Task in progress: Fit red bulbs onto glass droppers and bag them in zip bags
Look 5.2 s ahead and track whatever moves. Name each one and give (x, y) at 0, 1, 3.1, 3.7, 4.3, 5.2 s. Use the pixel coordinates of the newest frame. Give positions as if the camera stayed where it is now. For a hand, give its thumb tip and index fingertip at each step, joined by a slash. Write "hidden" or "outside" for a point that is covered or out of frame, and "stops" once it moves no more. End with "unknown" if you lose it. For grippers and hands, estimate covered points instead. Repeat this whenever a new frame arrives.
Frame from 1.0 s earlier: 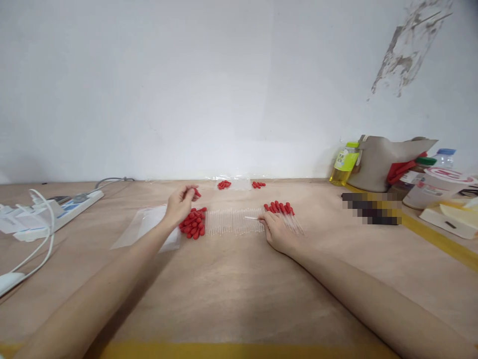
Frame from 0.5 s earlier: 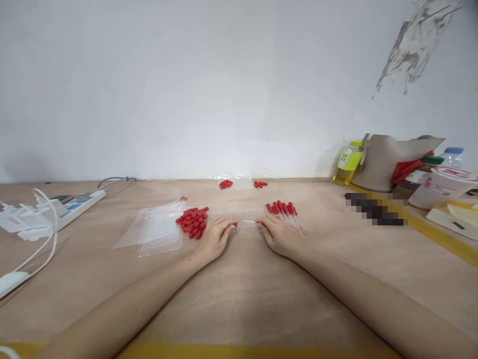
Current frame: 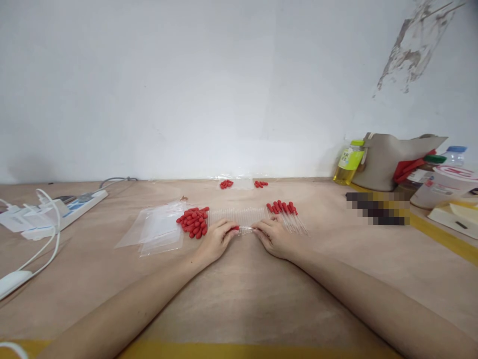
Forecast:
red rubber bulb: (235, 228) (238, 239) hidden hidden hidden hidden
red rubber bulb: hidden hidden hidden (205, 210) (215, 203) (235, 229)
glass dropper tube: hidden hidden hidden (249, 216) (249, 225) (249, 228)
left hand: (237, 230)/(240, 228) (241, 240)/(243, 241) (211, 207)/(207, 210) (209, 210)/(207, 208) (215, 197)/(218, 194) (237, 233)/(240, 230)
right hand: (256, 230)/(251, 230) (253, 236)/(254, 244) (271, 217)/(270, 217) (263, 221)/(254, 215) (267, 231)/(251, 223) (258, 231)/(253, 231)

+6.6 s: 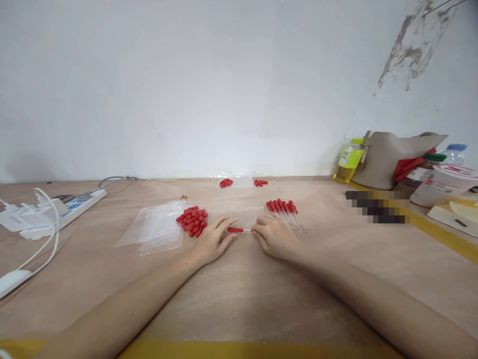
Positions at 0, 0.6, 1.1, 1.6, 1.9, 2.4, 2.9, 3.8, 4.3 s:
red rubber bulb: (235, 230) (279, 204) (277, 205) hidden hidden hidden hidden hidden hidden
glass dropper tube: (250, 230) (284, 215) (282, 216) hidden hidden hidden hidden hidden hidden
red rubber bulb: hidden hidden hidden hidden hidden hidden (196, 195) (237, 235) (236, 234)
glass dropper tube: hidden hidden hidden hidden hidden (261, 223) (257, 229) (251, 233) (250, 232)
left hand: (234, 234)/(239, 222) (233, 235)/(237, 235) (233, 235)/(237, 236) (234, 234)/(234, 237) (231, 227)/(228, 231) (197, 205)/(198, 205) (201, 197)/(198, 197) (241, 239)/(238, 232) (241, 239)/(240, 234)
right hand: (255, 230)/(255, 235) (280, 213)/(287, 223) (275, 211)/(281, 216) (268, 214)/(269, 214) (266, 215)/(268, 217) (269, 227)/(261, 222) (268, 231)/(259, 230) (262, 234)/(257, 235) (261, 235)/(254, 234)

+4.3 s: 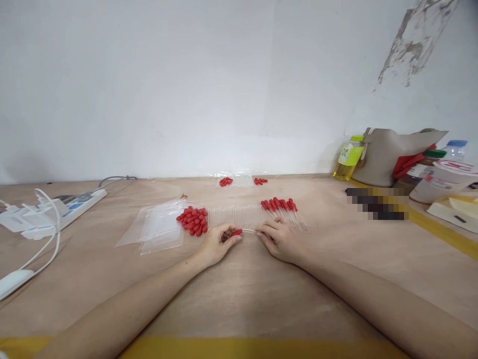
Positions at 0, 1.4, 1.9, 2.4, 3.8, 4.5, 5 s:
red rubber bulb: (236, 232) (240, 233) (289, 206) (288, 206) hidden hidden hidden
glass dropper tube: (250, 230) (254, 238) (295, 216) hidden hidden hidden hidden
red rubber bulb: hidden hidden hidden hidden (186, 206) (190, 198) (238, 228)
glass dropper tube: hidden hidden hidden hidden (269, 215) (265, 221) (255, 227)
left hand: (241, 237)/(241, 232) (240, 242)/(244, 225) (239, 239)/(231, 247) (236, 239)/(238, 242) (199, 206)/(196, 207) (190, 200)/(191, 197) (239, 234)/(241, 229)
right hand: (261, 233)/(254, 232) (258, 239)/(259, 243) (284, 208)/(291, 218) (282, 206)/(287, 212) (273, 218)/(270, 219) (272, 223)/(271, 224) (262, 230)/(261, 232)

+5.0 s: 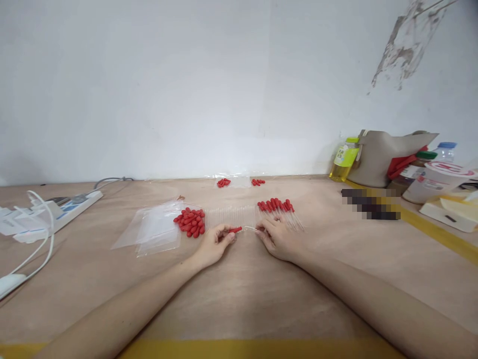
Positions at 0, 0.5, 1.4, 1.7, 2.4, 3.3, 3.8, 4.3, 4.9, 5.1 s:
red rubber bulb: (235, 229) (235, 233) (238, 242) (236, 237) (275, 205) hidden hidden hidden hidden hidden
glass dropper tube: (252, 228) (249, 233) (250, 241) (250, 239) (280, 216) hidden hidden hidden hidden hidden
red rubber bulb: hidden hidden hidden hidden hidden hidden hidden (201, 212) (226, 228) (229, 231)
glass dropper tube: hidden hidden hidden hidden hidden hidden (262, 213) (261, 220) (252, 225) (246, 228)
left hand: (236, 235)/(239, 231) (239, 236)/(242, 233) (242, 244)/(244, 246) (237, 240)/(241, 231) (234, 244)/(226, 250) (235, 245)/(232, 248) (196, 203)/(197, 206) (197, 211)/(201, 214) (229, 231)/(231, 227) (229, 230)/(233, 231)
right hand: (259, 232)/(258, 233) (255, 235)/(254, 237) (251, 239)/(253, 247) (253, 238)/(254, 242) (271, 212)/(277, 221) (263, 215)/(264, 220) (270, 221)/(263, 212) (271, 225)/(261, 219) (262, 229)/(258, 231) (257, 232)/(251, 234)

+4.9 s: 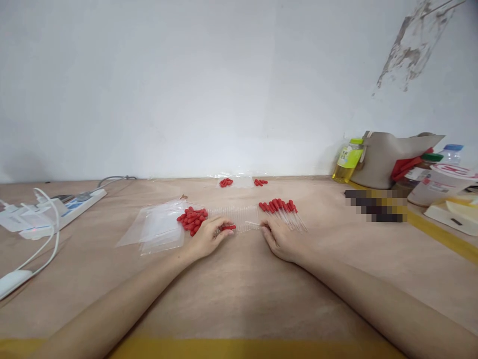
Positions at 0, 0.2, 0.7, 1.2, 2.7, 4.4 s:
red rubber bulb: (229, 227) (232, 230) (235, 232) (238, 241) (275, 205) hidden
glass dropper tube: (255, 225) (249, 228) (248, 233) (250, 239) (281, 216) hidden
left hand: (232, 231)/(234, 226) (232, 230)/(236, 231) (237, 233)/(240, 232) (240, 241)/(244, 242) (234, 240)/(240, 241) (195, 202)/(190, 203)
right hand: (265, 229)/(261, 231) (260, 232)/(254, 233) (257, 235)/(253, 238) (258, 237)/(254, 240) (269, 213)/(278, 221) (265, 226)/(262, 227)

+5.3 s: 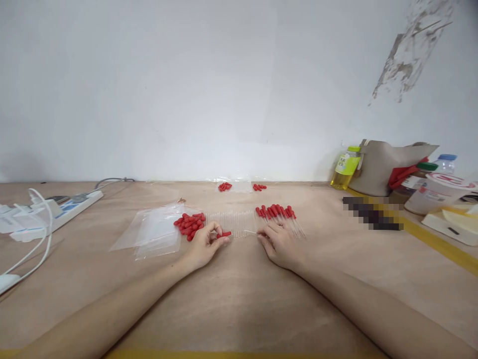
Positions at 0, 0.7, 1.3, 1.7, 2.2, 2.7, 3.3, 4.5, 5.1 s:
red rubber bulb: (225, 234) (231, 238) (232, 244) (232, 244) (275, 208) (273, 212) hidden hidden hidden
glass dropper tube: (252, 233) (246, 240) (246, 244) (245, 245) (282, 219) (279, 223) hidden hidden hidden
red rubber bulb: hidden hidden hidden hidden hidden hidden hidden (226, 225) (235, 239)
glass dropper tube: hidden hidden hidden hidden hidden hidden hidden (256, 227) (248, 237)
left hand: (229, 238)/(223, 236) (236, 240)/(237, 240) (238, 247)/(239, 249) (238, 248)/(240, 246) (231, 245)/(235, 240) (231, 245)/(233, 248) (228, 237)/(223, 241) (223, 226)/(218, 226) (235, 242)/(237, 236)
right hand: (263, 235)/(259, 237) (255, 242)/(252, 246) (252, 244)/(249, 248) (250, 245)/(248, 248) (275, 215)/(278, 225) (270, 216)/(278, 227) (257, 219)/(259, 223) (267, 234)/(258, 229) (257, 241)/(251, 239)

